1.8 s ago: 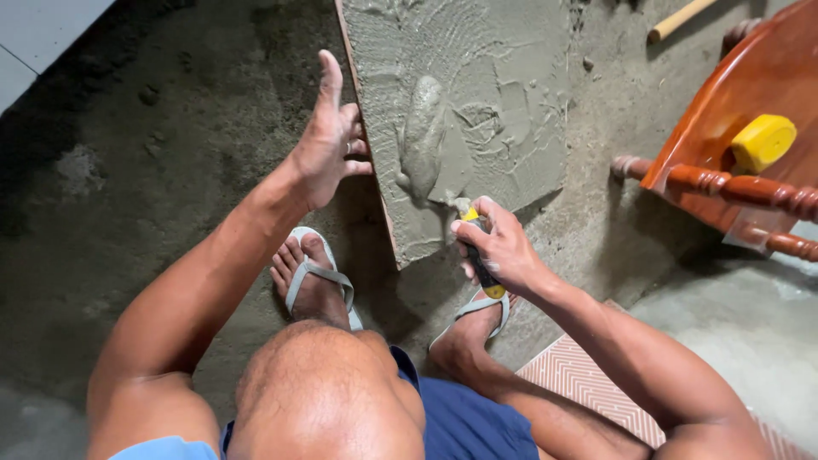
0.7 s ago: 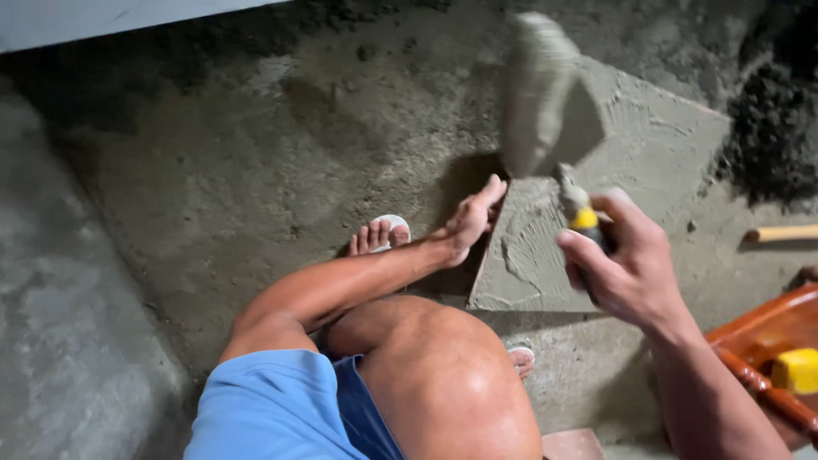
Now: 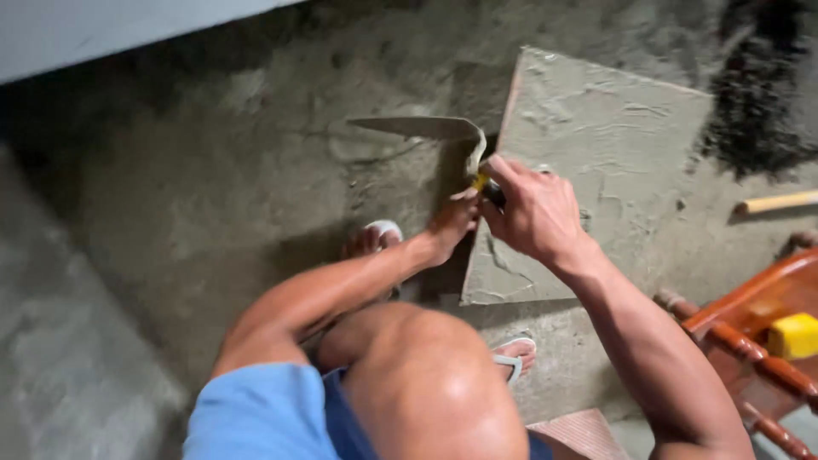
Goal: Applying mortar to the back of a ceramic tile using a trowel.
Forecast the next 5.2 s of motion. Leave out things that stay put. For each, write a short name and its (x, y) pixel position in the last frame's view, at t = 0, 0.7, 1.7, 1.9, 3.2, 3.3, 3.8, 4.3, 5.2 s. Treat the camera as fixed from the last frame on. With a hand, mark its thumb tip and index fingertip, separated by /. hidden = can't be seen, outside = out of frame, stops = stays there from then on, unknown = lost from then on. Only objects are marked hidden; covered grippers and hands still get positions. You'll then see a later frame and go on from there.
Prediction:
pointed trowel with yellow and black handle: (465, 141) (603, 210) (578, 214) (462, 148) (560, 258) (559, 267) (531, 297) (576, 229) (465, 155)
square ceramic tile with mortar-coated back: (588, 179) (600, 185) (599, 175) (582, 165) (598, 193) (597, 201) (609, 216) (607, 193) (578, 170)
left hand: (481, 180)/(489, 197) (495, 157)/(505, 169) (467, 169)/(504, 174) (467, 170)/(483, 171) (492, 152)/(523, 170) (495, 150)/(528, 170) (506, 155)/(540, 182) (488, 144)/(524, 174) (478, 174)/(493, 165)
right hand: (486, 196)/(494, 169) (601, 241)/(608, 240) (593, 284)/(591, 257) (485, 214)/(484, 177) (564, 288)/(556, 295) (564, 298)/(555, 302) (517, 324)/(512, 326) (576, 247)/(560, 246) (453, 222)/(462, 200)

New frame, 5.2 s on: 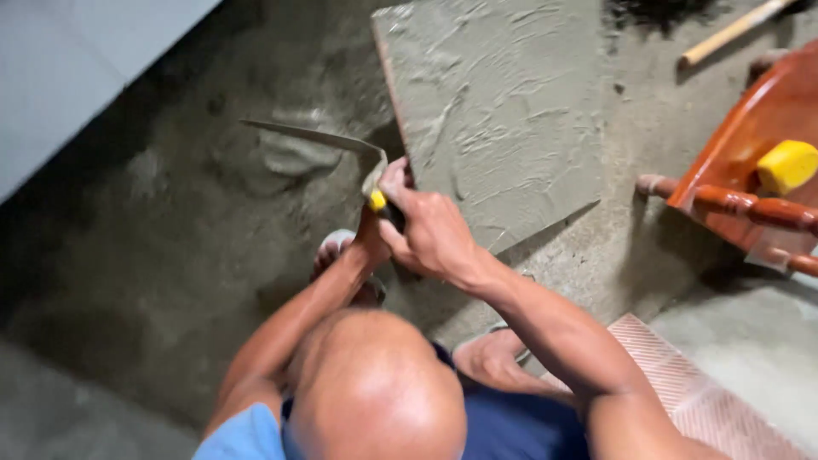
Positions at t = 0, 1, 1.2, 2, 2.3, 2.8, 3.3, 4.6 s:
pointed trowel with yellow and black handle: (364, 156) (552, 284) (540, 265) (544, 260) (546, 264) (550, 265) hidden (517, 206)
square ceramic tile with mortar-coated back: (492, 115) (488, 112) (489, 115) (500, 109) (498, 109) (500, 100) (506, 108) (503, 122)
left hand: (399, 162)/(413, 145) (400, 144)/(402, 120) (399, 138)/(399, 113) (417, 148)/(415, 114) (418, 150)/(411, 115) (415, 157)/(405, 119) (411, 170)/(402, 123) (391, 147)/(398, 125)
right hand: (383, 223)/(385, 197) (568, 307)/(580, 313) (551, 290)/(557, 290) (566, 287)/(570, 274) (551, 282)/(563, 270) (627, 245)/(641, 237) (517, 257)/(537, 227) (543, 235)/(539, 210)

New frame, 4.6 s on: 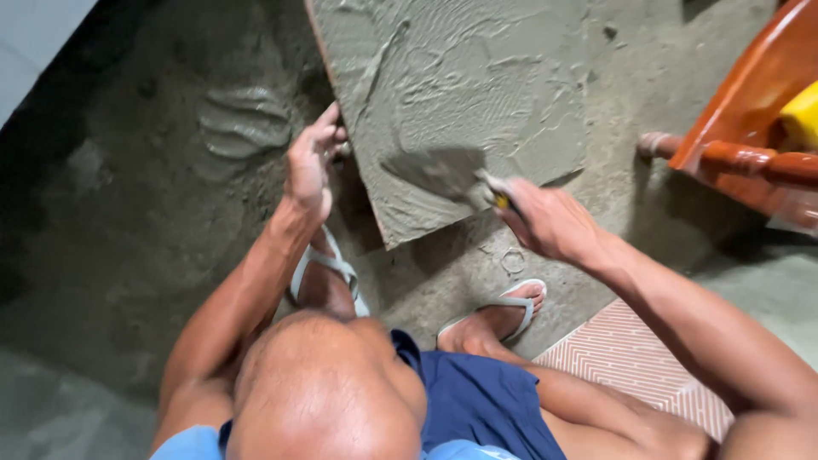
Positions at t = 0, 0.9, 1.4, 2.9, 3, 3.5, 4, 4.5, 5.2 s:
pointed trowel with yellow and black handle: (470, 185) outside (571, 8) (388, 131) (412, 182) (522, 257) (507, 247) stops
square ceramic tile with mortar-coated back: (454, 89) (438, 68) (437, 70) (453, 68) (453, 69) (447, 80) (448, 82) (453, 86) (481, 93)
left hand: (326, 128)/(339, 103) (322, 134)/(341, 110) (329, 130)/(336, 102) (301, 118)/(344, 117) (298, 121)/(344, 122) (302, 115)/(343, 109) (320, 122)/(348, 105) (332, 129)/(352, 102) (375, 148)/(387, 105)
right hand: (502, 216)/(496, 188) outside (588, 13)/(574, 36) (412, 146)/(425, 163) (437, 192)/(450, 209) (538, 278)/(550, 273) (521, 229)/(544, 214) (491, 226)/(512, 216) (509, 231)/(515, 230)

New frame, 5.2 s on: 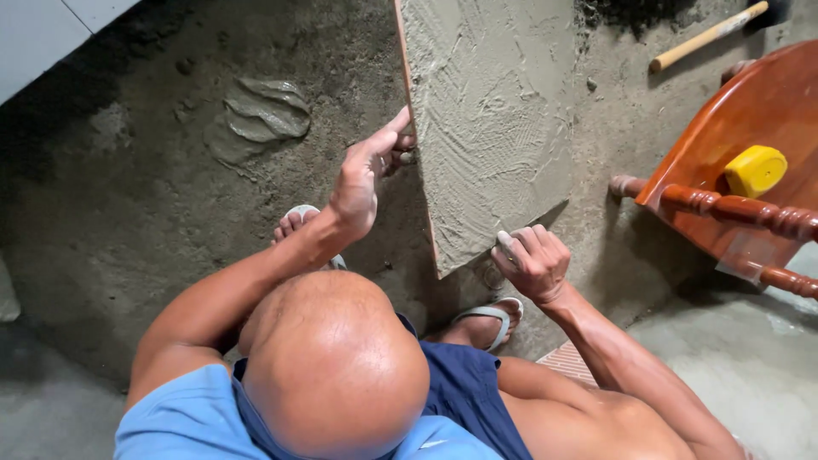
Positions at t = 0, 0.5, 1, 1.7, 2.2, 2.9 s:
square ceramic tile with mortar-coated back: (488, 109) (512, 102) (534, 96) (658, 22) (778, 12) outside
left hand: (398, 135)/(410, 105) (444, 152)/(450, 81) (432, 122)/(448, 34) (545, 12)/outside outside (336, 137)/(356, 99)
right hand: (498, 238)/(504, 236) (527, 238)/(529, 240) (580, 230)/(582, 226) (680, 185)/(710, 190) (793, 136)/(806, 152) outside

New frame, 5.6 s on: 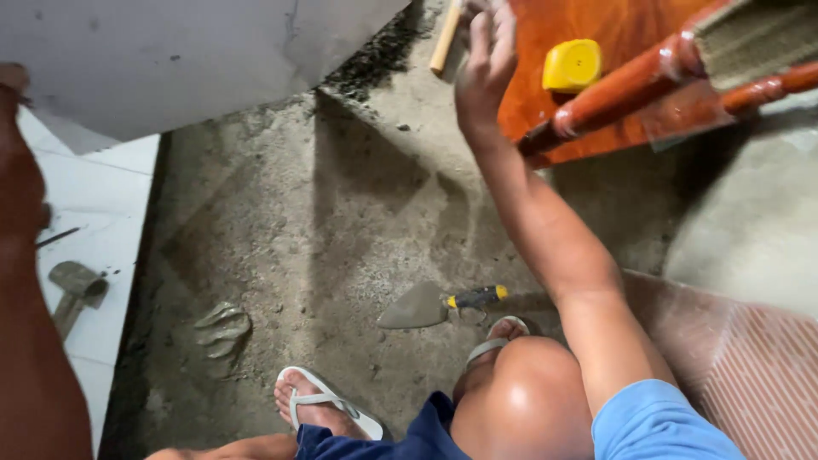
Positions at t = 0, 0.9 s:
right hand: (481, 24)/(484, 2) (286, 54)/outside

